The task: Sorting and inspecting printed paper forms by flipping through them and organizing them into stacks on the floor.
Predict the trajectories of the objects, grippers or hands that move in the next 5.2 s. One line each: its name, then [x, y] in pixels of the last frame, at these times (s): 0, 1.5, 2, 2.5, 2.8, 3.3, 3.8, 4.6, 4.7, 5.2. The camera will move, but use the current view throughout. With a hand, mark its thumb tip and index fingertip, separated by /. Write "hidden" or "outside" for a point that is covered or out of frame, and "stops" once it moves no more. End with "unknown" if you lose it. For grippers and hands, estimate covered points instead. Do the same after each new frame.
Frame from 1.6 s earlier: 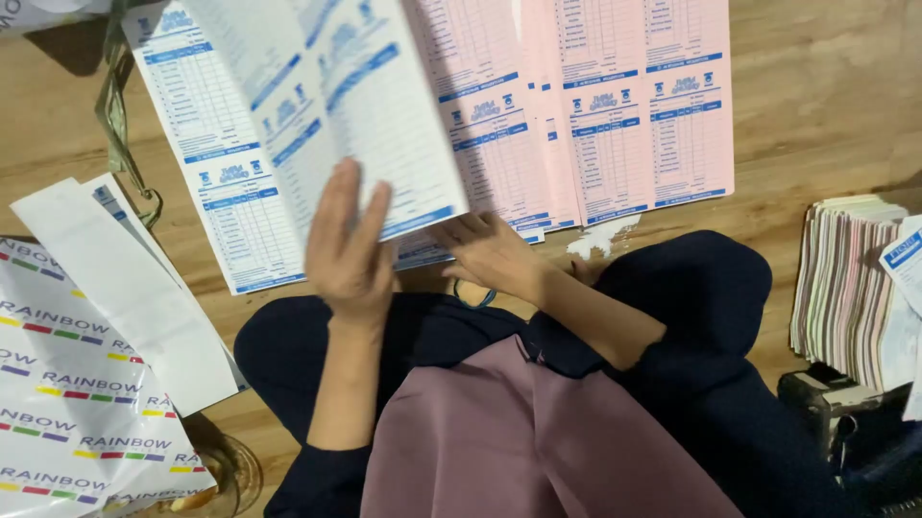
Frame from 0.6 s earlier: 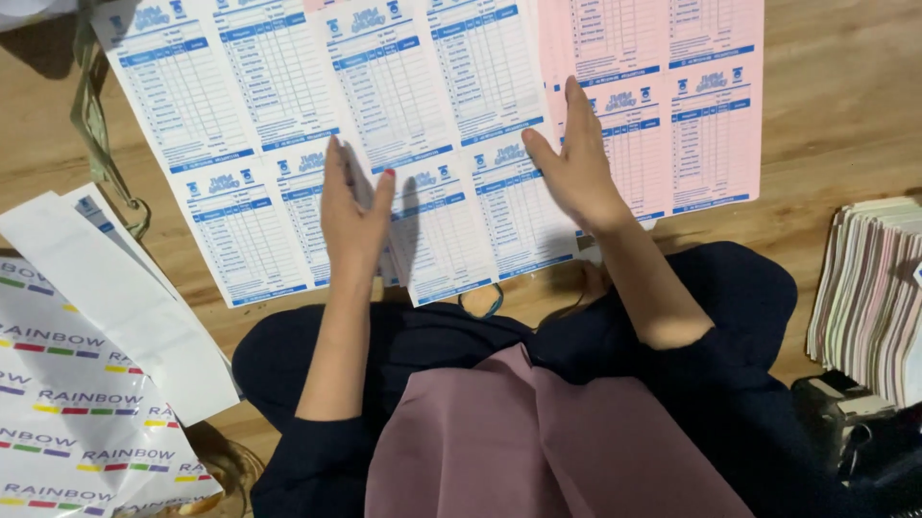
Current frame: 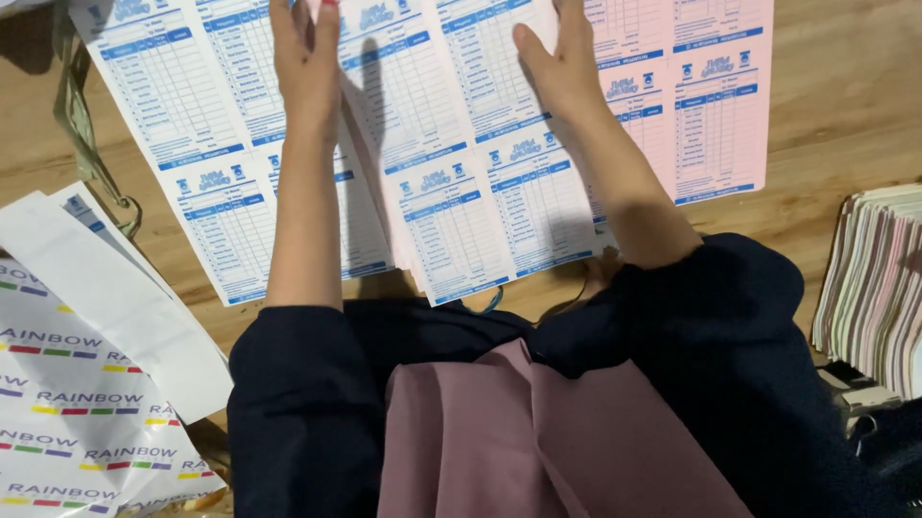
white printed form sheet: [461, 132] [454, 110] [455, 91] [456, 100] [451, 101] [451, 101] [451, 101] [451, 101] [451, 101] hidden
collated stack of white and pink forms: [461, 137] [445, 118] [449, 106] [457, 115] stops
pink printed form sheet: [677, 69] [677, 69] [677, 69] [677, 69] [677, 69] [677, 69] [663, 86] [762, 26] [735, 26] [443, 113]
white printed form sheet: [245, 148] [245, 148] [245, 148] [245, 148] [245, 148] [245, 148] [253, 151] [251, 163] [252, 170] [246, 169]
left hand: [331, 3]/outside [470, 266]/[489, 180] [430, 243]/[362, 195] [445, 275]/[383, 225] [470, 341]/[467, 306] [367, 285]/[364, 283] [301, 288]/[304, 272] [301, 283]/[299, 279] [310, 287]/[303, 275] [279, 278]/[282, 231]
right hand: [521, 30]/outside [467, 45]/outside [552, 87]/[585, 42] [529, 219]/[564, 148] [498, 322]/[473, 288] [592, 206]/[593, 188] [686, 201]/[691, 192] [788, 81]/[809, 96] [750, 71]/[763, 64] [471, 219]/[441, 208]

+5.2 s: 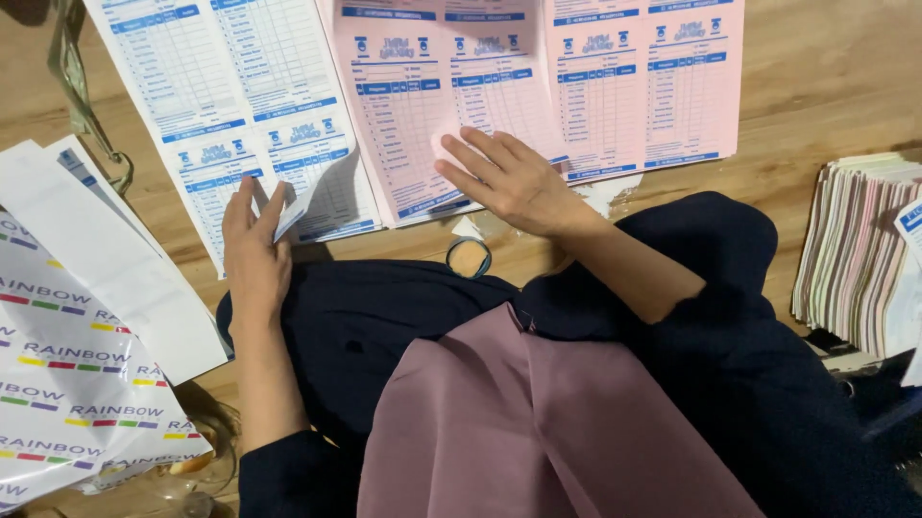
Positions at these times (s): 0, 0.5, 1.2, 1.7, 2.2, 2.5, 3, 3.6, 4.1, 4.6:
pink printed form sheet: [447, 72] [469, 64] hidden hidden hidden hidden hidden hidden hidden hidden
white printed form sheet: [248, 122] [242, 110] [477, 58] [478, 69] [478, 69] [478, 69] [478, 69] [478, 69] hidden hidden
pink printed form sheet: [645, 65] [645, 65] [645, 65] [666, 60] [672, 64] [668, 61] [670, 52] [596, 73] [475, 79] hidden
white printed form sheet: hidden hidden [256, 98] [256, 98] [256, 98] [254, 92] [248, 97] [231, 93] [269, 87] [458, 71]
left hand: [276, 231]/[281, 184] [246, 225]/[246, 174] [463, 181]/[529, 142] [450, 237]/[449, 158] [302, 243]/[292, 197] [288, 233]/[291, 223] [287, 233]/[262, 241] [256, 208]/[252, 213] [263, 196]/[276, 147] [501, 214]/[510, 165]
right hand: [467, 176]/[440, 164] [473, 188]/[446, 170] [611, 192]/[635, 103] [633, 177]/[639, 170] [655, 167]/[672, 163] [651, 167]/[699, 168] [706, 123]/[736, 126] [564, 133]/[551, 120] [472, 225]/[451, 183] [614, 201]/[631, 125]

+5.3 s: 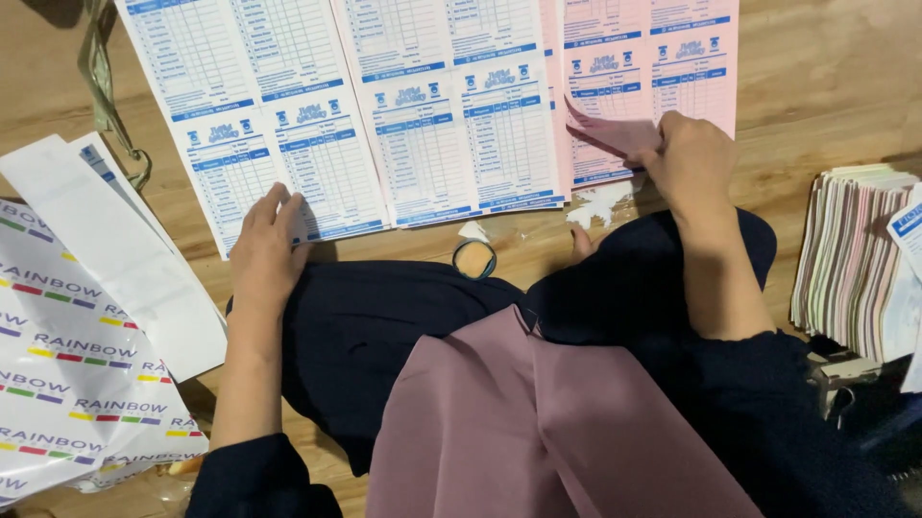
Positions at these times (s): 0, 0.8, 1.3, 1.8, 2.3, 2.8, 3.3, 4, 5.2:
pink printed form sheet: [648, 60] [660, 68] [660, 101] [684, 112] [599, 240] [515, 144] hidden hidden hidden
white printed form sheet: [259, 104] [263, 115] [264, 124] [261, 130] [230, 144] [353, 84] [449, 76] stops
pink printed form sheet: hidden hidden hidden [701, 293] [701, 293] [701, 293] [701, 293] [734, 263] [768, 283]
white printed form sheet: hidden hidden hidden hidden [251, 126] [251, 126] [251, 126] [251, 126] [264, 147]
left hand: [305, 251]/[296, 199] [297, 237]/[282, 237] [286, 233]/[277, 228] [263, 224]/[266, 226] [213, 234]/[216, 217] [354, 193]/[389, 164] [497, 230]/[490, 171] [289, 241]/[301, 241] [289, 233]/[274, 239]
right hand: [645, 154]/[663, 143] [649, 138]/[669, 130] [654, 131]/[674, 135] [687, 106]/[706, 118] [556, 140]/[539, 135] [464, 215]/[435, 194] [614, 177]/[632, 118] [648, 141]/[654, 138] [659, 129]/[690, 120]

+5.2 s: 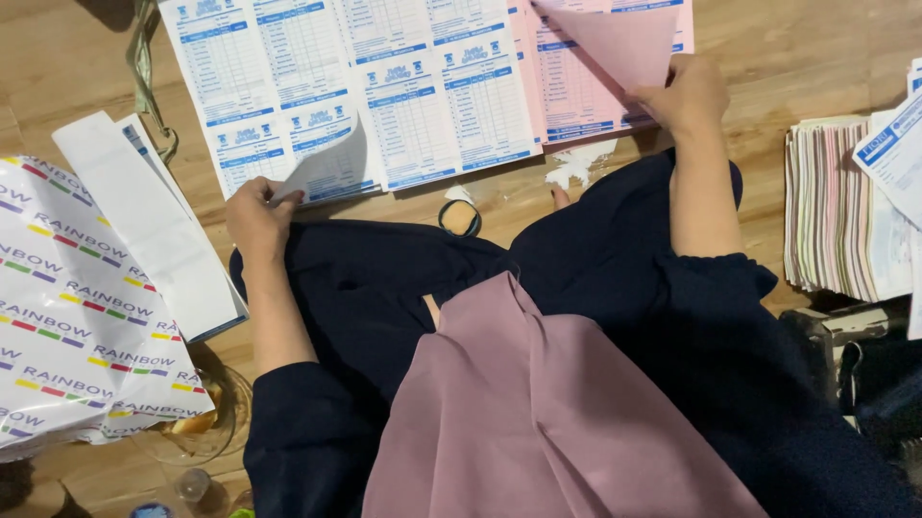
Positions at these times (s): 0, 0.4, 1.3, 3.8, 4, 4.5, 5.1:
collated stack of white and pink forms: [435, 69] [435, 69] [435, 69] [434, 2] [435, 10] [438, 37] [434, 54]
pink printed form sheet: [619, 40] [686, 36] [436, 42] hidden hidden hidden hidden
white printed form sheet: [278, 108] [290, 107] [196, 46] [436, 11] [436, 15] [438, 33] [434, 45]
left hand: [298, 193]/[285, 198] [268, 179]/[271, 188] [211, 165]/[192, 144] [472, 136]/[435, 52] [417, 132]/[363, 99] [427, 158]/[374, 134] [426, 186]/[380, 155]
right hand: [625, 92]/[653, 84] [665, 42]/[691, 53] [450, 162]/[432, 150] outside [514, 38]/[550, 24] [495, 123]/[535, 102] [499, 132]/[534, 92]

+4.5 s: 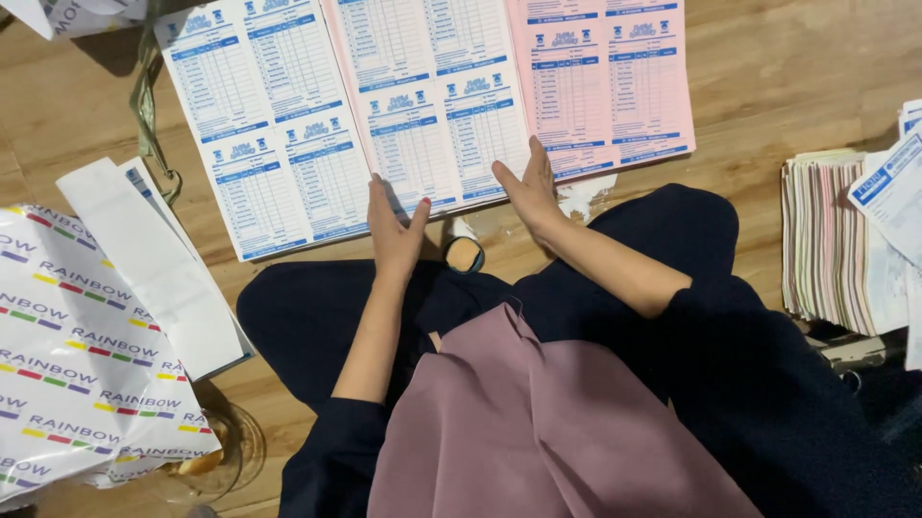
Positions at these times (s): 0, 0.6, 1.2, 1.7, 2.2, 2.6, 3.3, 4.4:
collated stack of white and pink forms: [435, 83] [432, 100] [439, 108] stops
white printed form sheet: [435, 78] [431, 88] [435, 97] stops
pink printed form sheet: [605, 50] [605, 50] [605, 50] [605, 50] [605, 50] [615, 73] [606, 83] [541, 74]
left hand: [426, 200]/[374, 176] [426, 226]/[380, 197] [460, 277]/[456, 256] [404, 245]/[400, 242] [340, 250]/[306, 184] [328, 241]/[315, 198] [315, 229]/[309, 224] [294, 223]/[298, 216]
right hand: [494, 166]/[532, 141] [498, 172]/[531, 132] [477, 277]/[466, 247] [497, 213]/[501, 209] [598, 188]/[592, 97] [614, 150]/[607, 144] [603, 149]/[630, 138] [535, 121]/[522, 116]

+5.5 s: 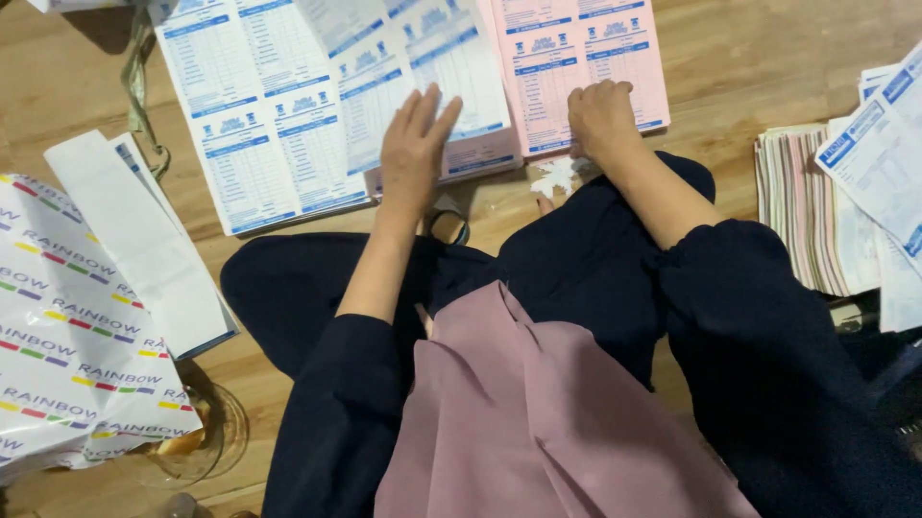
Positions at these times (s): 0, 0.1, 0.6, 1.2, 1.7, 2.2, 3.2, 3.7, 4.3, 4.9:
white printed form sheet: [403, 50] [418, 57] [420, 70] [420, 70] hidden hidden hidden hidden hidden hidden
pink printed form sheet: [579, 43] [579, 43] [589, 62] [596, 41] [412, 84] [430, 93] hidden hidden hidden hidden
white printed form sheet: [259, 98] [259, 98] [259, 98] [258, 105] [260, 108] [313, 53] [413, 69] [413, 69] [413, 69] hidden
pink printed form sheet: hidden hidden hidden [563, 94] [563, 94] [563, 94] [578, 77] [586, 73] [435, 130] [460, 21]
white printed form sheet: hidden hidden hidden hidden hidden [245, 122] [245, 122] [268, 138] [234, 115] [337, 23]
left hand: [433, 130]/[454, 100] [445, 146]/[468, 120] [362, 203]/[342, 141] [297, 206]/[302, 213] [293, 205]/[287, 182] [332, 129]/[339, 96] [299, 220]/[299, 197] [296, 220]/[291, 214] [233, 192]/[223, 168] [380, 139]/[405, 95]
right hand: [565, 154]/[579, 98] [581, 154]/[590, 100] [599, 121]/[596, 127] [648, 64]/[657, 57] [421, 152]/[409, 140] [438, 195]/[422, 154] [571, 141]/[601, 139] [626, 96]/[637, 95] [419, 143]/[409, 135] [444, 186]/[439, 172]

